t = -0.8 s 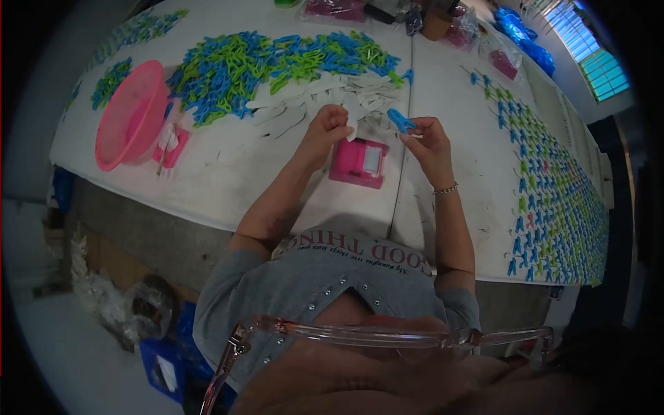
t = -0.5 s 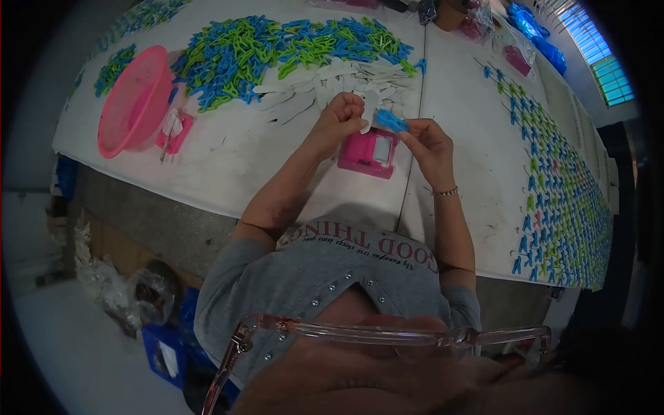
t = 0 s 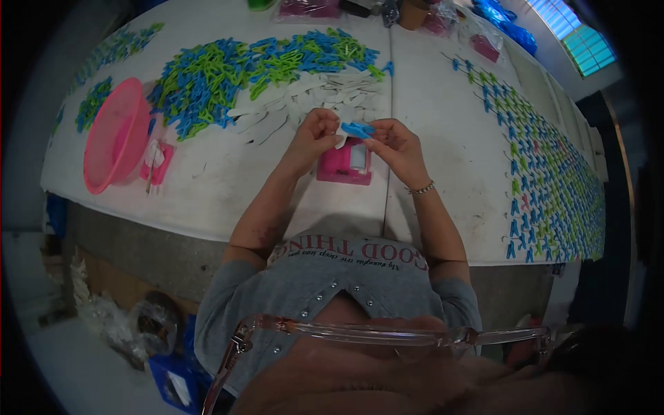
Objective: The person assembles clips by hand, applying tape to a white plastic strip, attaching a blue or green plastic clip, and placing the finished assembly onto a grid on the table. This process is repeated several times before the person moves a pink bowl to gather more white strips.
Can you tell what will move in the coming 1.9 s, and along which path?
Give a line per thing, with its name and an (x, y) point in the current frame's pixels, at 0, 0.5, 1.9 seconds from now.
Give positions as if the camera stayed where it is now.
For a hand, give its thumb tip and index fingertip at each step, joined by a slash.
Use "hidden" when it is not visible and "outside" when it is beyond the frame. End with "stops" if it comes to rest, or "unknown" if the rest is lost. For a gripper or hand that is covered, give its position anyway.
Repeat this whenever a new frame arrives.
blue plastic clip: (357, 130) (435, 84) (439, 49)
white plastic strip: (341, 132) (422, 79) (430, 45)
left hand: (342, 139)/(338, 118) (305, 110)/(299, 105) (302, 115)/(298, 109)
right hand: (369, 142)/(370, 128) (439, 88)/(432, 89) (439, 50)/(434, 50)

